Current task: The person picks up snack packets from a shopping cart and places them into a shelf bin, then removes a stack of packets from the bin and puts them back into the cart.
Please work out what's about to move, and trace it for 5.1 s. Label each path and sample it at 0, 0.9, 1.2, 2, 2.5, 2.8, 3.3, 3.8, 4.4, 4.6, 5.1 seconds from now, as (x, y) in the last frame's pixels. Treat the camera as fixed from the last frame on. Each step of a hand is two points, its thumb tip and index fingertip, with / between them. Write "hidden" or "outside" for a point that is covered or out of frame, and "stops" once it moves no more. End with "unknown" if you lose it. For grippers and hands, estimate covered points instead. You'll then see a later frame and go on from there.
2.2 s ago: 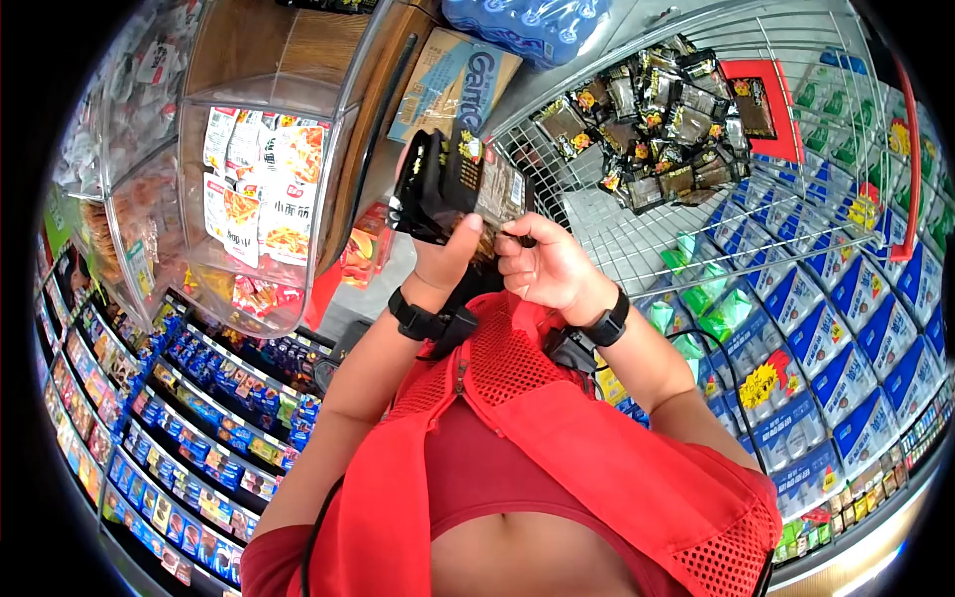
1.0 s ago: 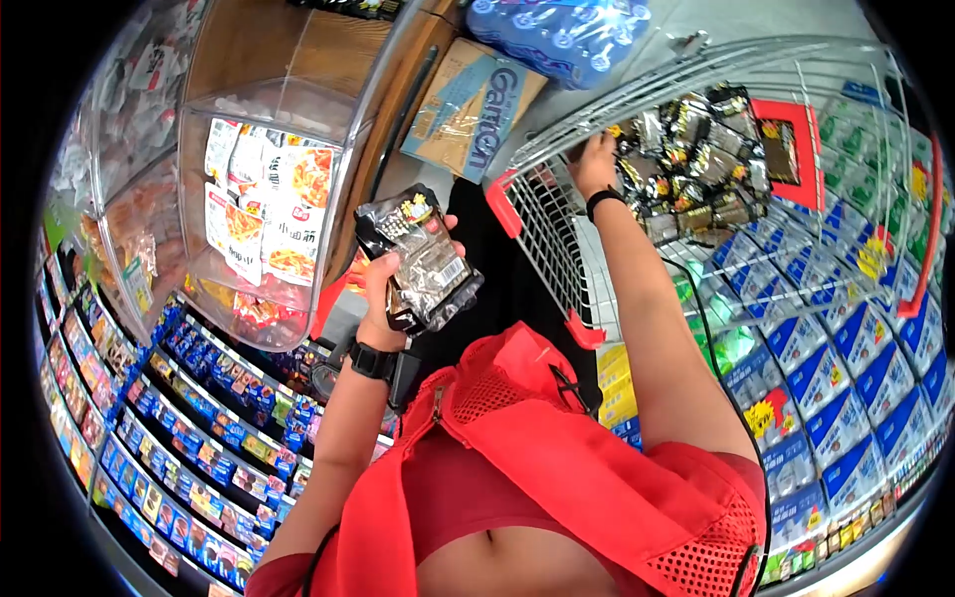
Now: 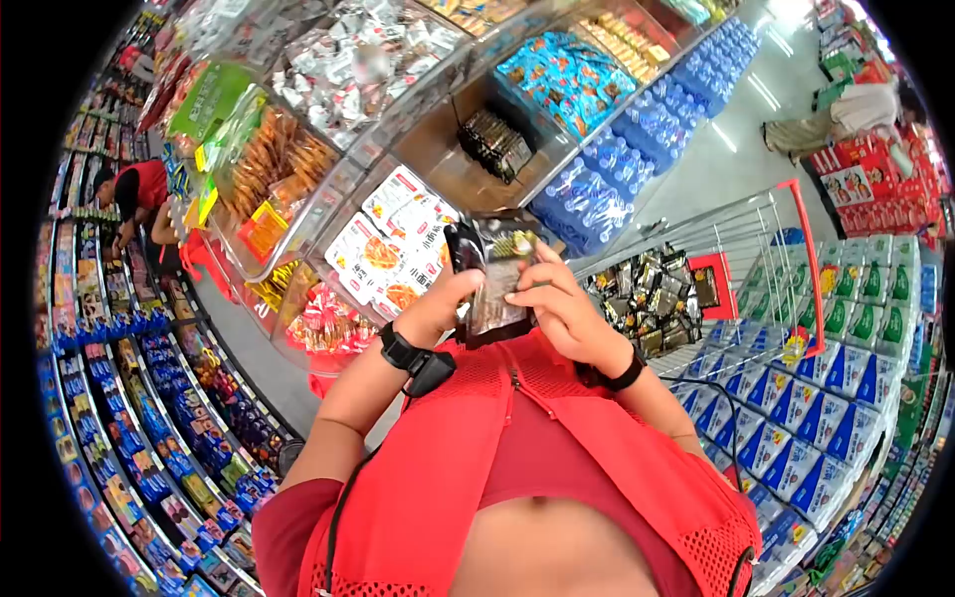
stack of black snack packets: (489, 278) (428, 331) (424, 348) (450, 343) (452, 335) (446, 329) (500, 153) (526, 153) (518, 149) (520, 148) (521, 157)
left hand: (482, 269)/(517, 246) (413, 358)/(403, 287) (421, 363)/(411, 319) (429, 358)/(413, 316) (431, 336)/(427, 298) (441, 347)/(466, 306) (498, 162)/(479, 135) (538, 162)/(519, 140) (524, 170)/(510, 139) (520, 166)/(526, 139) (515, 137)/(490, 132)
right hand: (535, 305)/(520, 299) (431, 360)/(437, 321) (423, 384)/(421, 329) (457, 318)/(453, 288) (449, 334)/(448, 301) (449, 331)/(446, 288) (654, 266)/(664, 249) (593, 338)/(598, 332) (609, 286)/(607, 281) (603, 284)/(602, 278) (626, 312)/(623, 305)

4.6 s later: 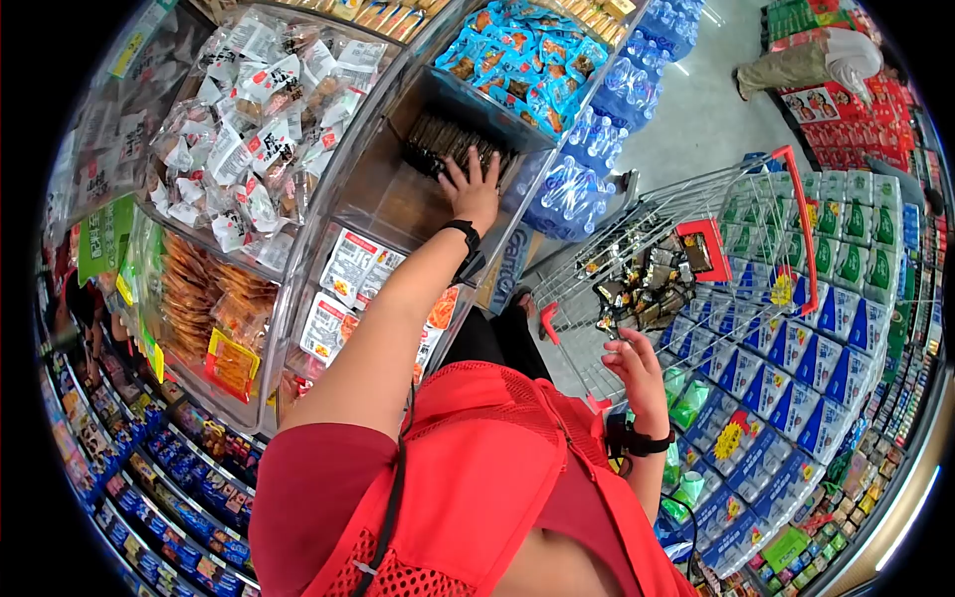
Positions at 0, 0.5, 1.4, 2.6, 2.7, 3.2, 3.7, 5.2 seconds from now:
stack of black snack packets: hidden hidden hidden hidden hidden hidden (650, 385) (560, 292)
left hand: (490, 185)/(491, 150) (479, 153)/(444, 149) (477, 376)/(404, 285) (475, 519)/(443, 486) (477, 538)/(449, 507) outside (606, 436)/(607, 420) (574, 302)/(548, 280)
right hand: (626, 342)/(620, 328) (647, 356)/(641, 343) (653, 306)/(666, 296) (633, 321)/(641, 318) (632, 320)/(639, 319) (649, 341)/(655, 334) (633, 363)/(634, 351) (620, 275)/(627, 264)

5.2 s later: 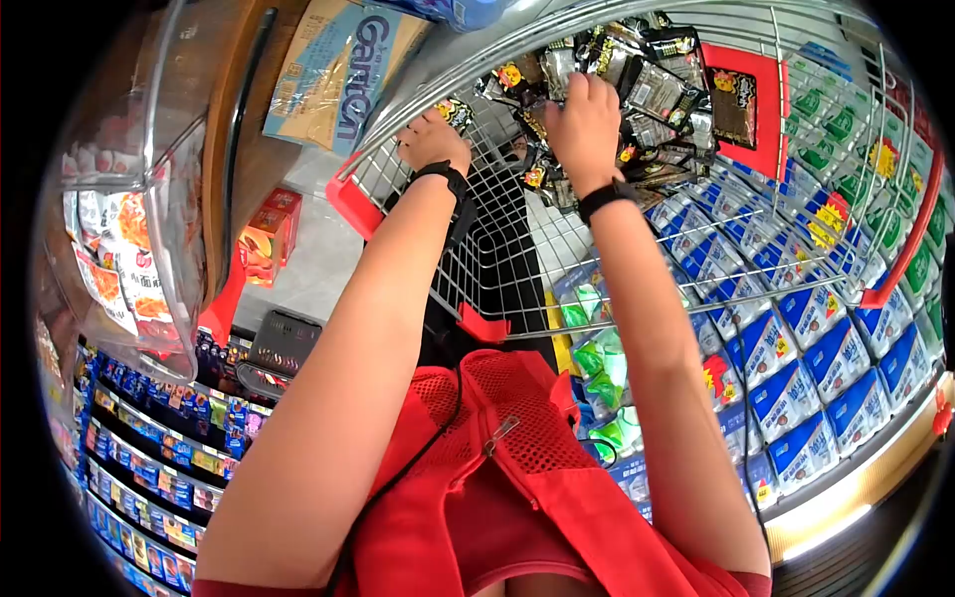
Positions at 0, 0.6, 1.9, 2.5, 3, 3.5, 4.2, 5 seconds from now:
stack of black snack packets: (445, 119) (487, 145) (484, 158) (480, 173) (468, 173) (497, 234) (477, 219) (460, 247)
black snack packet: hidden (551, 120) (540, 163) (526, 163) hidden hidden hidden hidden
black snack packet: hidden hidden hidden hidden (573, 198) (502, 215) hidden hidden
black snack packet: (657, 94) (657, 94) (657, 94) (657, 94) (657, 94) (657, 94) (620, 67) (458, 239)
left hand: (468, 140)/(417, 99) (490, 124)/(501, 119) (478, 154)/(512, 143) (462, 155)/(503, 140) (469, 159)/(499, 156) (499, 222)/(524, 225) (446, 206)/(500, 192) (429, 202)/(478, 197)
right hand: (557, 98)/(577, 78) (567, 117)/(574, 105) (496, 213)/(498, 207) (526, 232)/(491, 179) (614, 184)/(607, 171) (502, 184)/(498, 170) (641, 88)/(648, 71) (501, 254)/(442, 259)

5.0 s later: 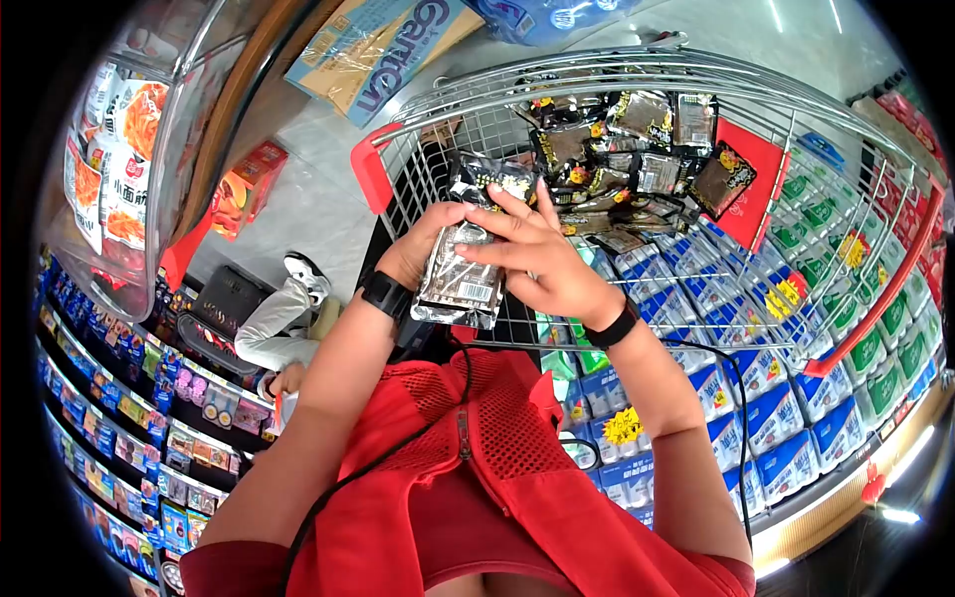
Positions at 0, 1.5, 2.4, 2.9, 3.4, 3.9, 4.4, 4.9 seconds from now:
stack of black snack packets: (472, 246) (476, 216) (469, 211) (473, 225) (485, 246) (476, 242) (486, 223) (445, 343)
black snack packet: (722, 179) (499, 207) hidden hidden hidden hidden hidden hidden
black snack packet: hidden hidden (582, 105) (501, 207) (499, 233) hidden hidden hidden
black snack packet: hidden hidden hidden hidden hidden hidden (684, 125) (658, 223)
left hand: (460, 197)/(501, 204) (487, 220)/(500, 171) (463, 185)/(492, 177) (476, 203)/(498, 196) (498, 238)/(513, 204) (486, 221)/(504, 198) (479, 210)/(508, 197) (416, 336)/(458, 279)
right hand: (516, 263)/(465, 254) (502, 254)/(512, 195) (565, 98)/(571, 84) (517, 190)/(536, 153) (514, 215)/(525, 172) (507, 202)/(516, 158) (670, 123)/(674, 91) (668, 253)/(677, 224)

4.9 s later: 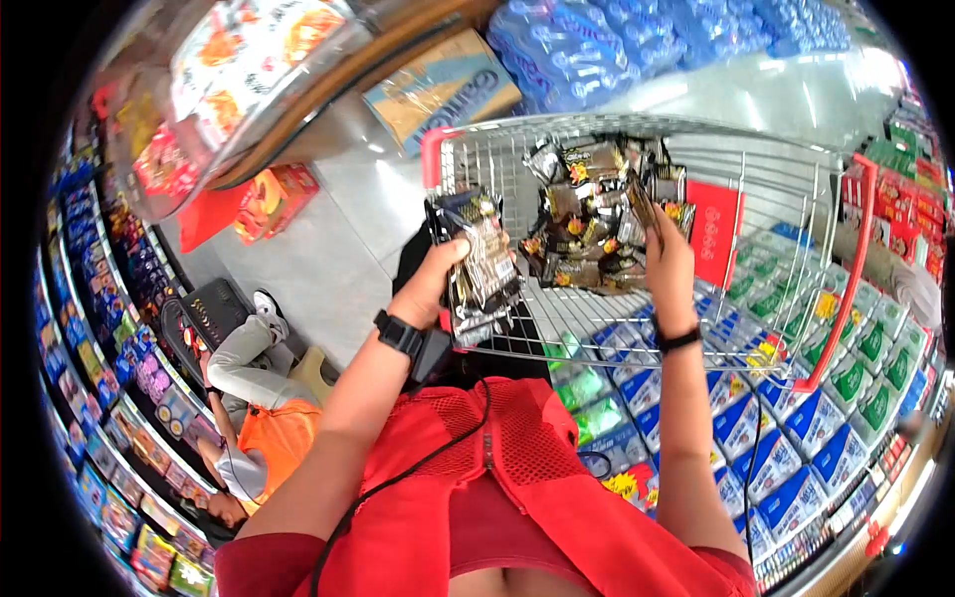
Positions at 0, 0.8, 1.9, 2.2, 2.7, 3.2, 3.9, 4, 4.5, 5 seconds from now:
stack of black snack packets: (477, 266) (251, 531) (284, 520) (215, 470) (128, 315) hidden hidden hidden hidden (102, 112)
black snack packet: (643, 204) (270, 543) hidden hidden hidden hidden hidden hidden hidden hidden
left hand: (463, 236)/(497, 221) (244, 581)/(240, 532) (269, 528)/(245, 496) (199, 463)/(193, 429) (120, 292)/(119, 229) unknown
right hand: (653, 228)/(657, 205) (276, 554)/(276, 438) (282, 533)/(292, 499) (215, 505)/(237, 450) (89, 300)/(150, 255) unknown

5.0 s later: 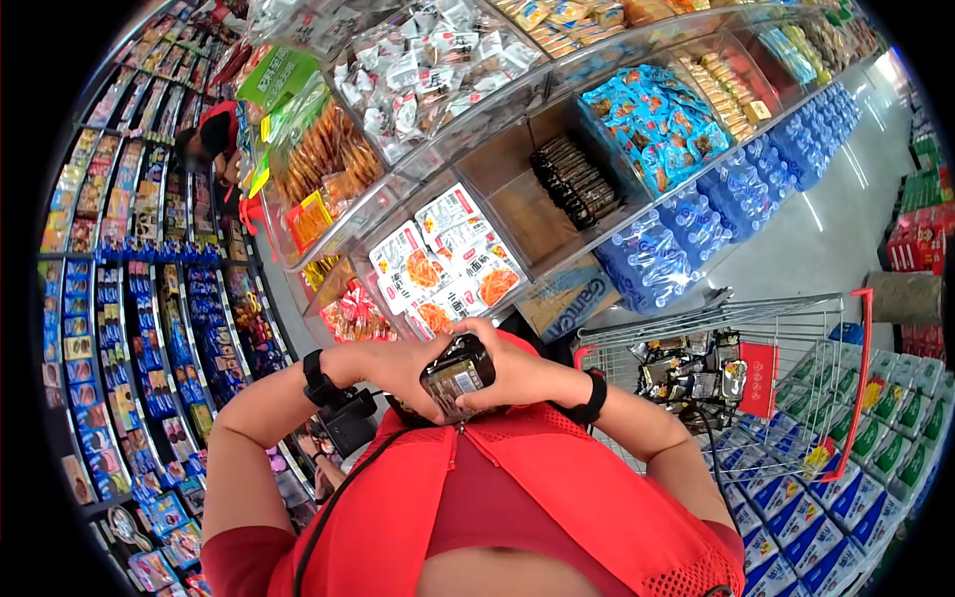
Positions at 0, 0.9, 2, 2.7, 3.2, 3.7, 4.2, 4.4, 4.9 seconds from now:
stack of black snack packets: (458, 376) (523, 179) (514, 192) (512, 187) (511, 189) (537, 181) (561, 215) stops
black snack packet: hidden hidden hidden hidden hidden hidden (667, 366) (670, 362) (629, 363)
left hand: (437, 414)/(458, 367) (519, 195)/(504, 169) (547, 220)/(553, 210) (523, 229)/(520, 221) (528, 231)/(518, 215) (533, 221)/(525, 220) (626, 382)/(631, 378) (619, 402)/(621, 401) (643, 361)/(649, 363)
right hand: (466, 402)/(460, 324) (614, 338)/(623, 316) (618, 326)/(627, 315) (592, 341)/(608, 330) (607, 374)/(624, 367) (656, 415)/(668, 407) (652, 372)/(668, 363) (656, 364)/(664, 364) (644, 380)/(634, 384)

